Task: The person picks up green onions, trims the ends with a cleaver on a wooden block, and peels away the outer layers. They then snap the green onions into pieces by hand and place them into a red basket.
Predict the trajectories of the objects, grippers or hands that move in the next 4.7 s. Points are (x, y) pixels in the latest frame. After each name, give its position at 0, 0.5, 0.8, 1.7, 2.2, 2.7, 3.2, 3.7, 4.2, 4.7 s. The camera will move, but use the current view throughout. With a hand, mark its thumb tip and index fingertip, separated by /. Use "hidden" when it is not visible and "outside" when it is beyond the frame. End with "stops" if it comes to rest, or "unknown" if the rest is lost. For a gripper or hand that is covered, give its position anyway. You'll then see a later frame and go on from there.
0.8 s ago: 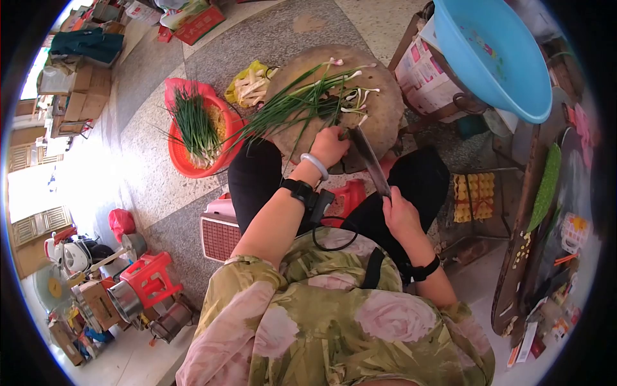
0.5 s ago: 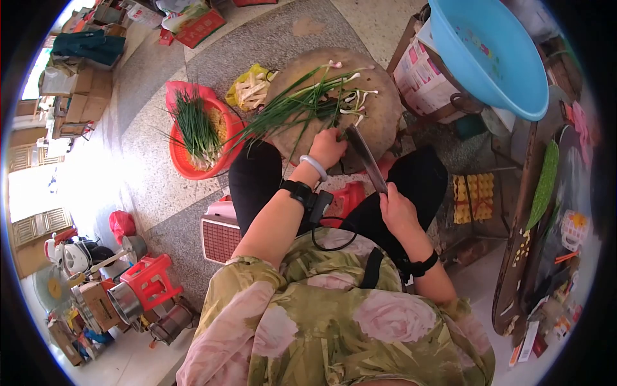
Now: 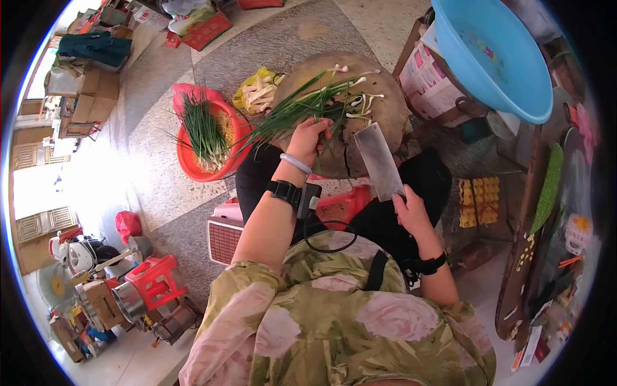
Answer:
steel cleaver: (381, 166) (380, 163) (380, 162) (380, 162) (381, 162) (402, 125) (387, 119) (379, 113) stops
green onion stalk: (322, 137) (321, 133) (328, 122) (321, 107) (309, 129) (310, 145) (299, 153) (302, 154) (303, 137) (282, 151)
left hand: (326, 122)/(331, 124) (321, 110)/(327, 116) (336, 91)/(335, 100) (339, 81)/(336, 83) (323, 121)/(317, 121) (319, 152)/(310, 151) (310, 128)/(306, 131) (311, 126)/(315, 126) (309, 136)/(312, 136) (288, 130)/(296, 132)
right hand: (394, 196)/(397, 196) (394, 191)/(395, 195) (394, 192)/(397, 197) (394, 191)/(396, 195) (395, 192)/(396, 196) (406, 149)/(405, 153) (391, 146)/(406, 149) (361, 154)/(361, 149) (320, 132)/(321, 130) (317, 118)/(318, 113)

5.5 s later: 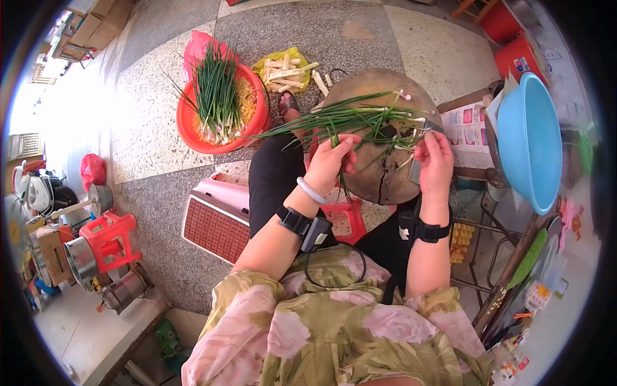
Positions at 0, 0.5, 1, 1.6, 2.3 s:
green onion stalk: (338, 159) (360, 168) (354, 167) (311, 151) (359, 161)
left hand: (349, 139)/(359, 142) (371, 144)/(379, 156) (366, 158)/(370, 165) (319, 130)/(324, 137) (365, 168)/(359, 165)
right hand: (428, 135)/(424, 133) (382, 165)/(384, 159) (391, 154)/(389, 145) (382, 149)/(379, 144) (382, 176)/(379, 171)

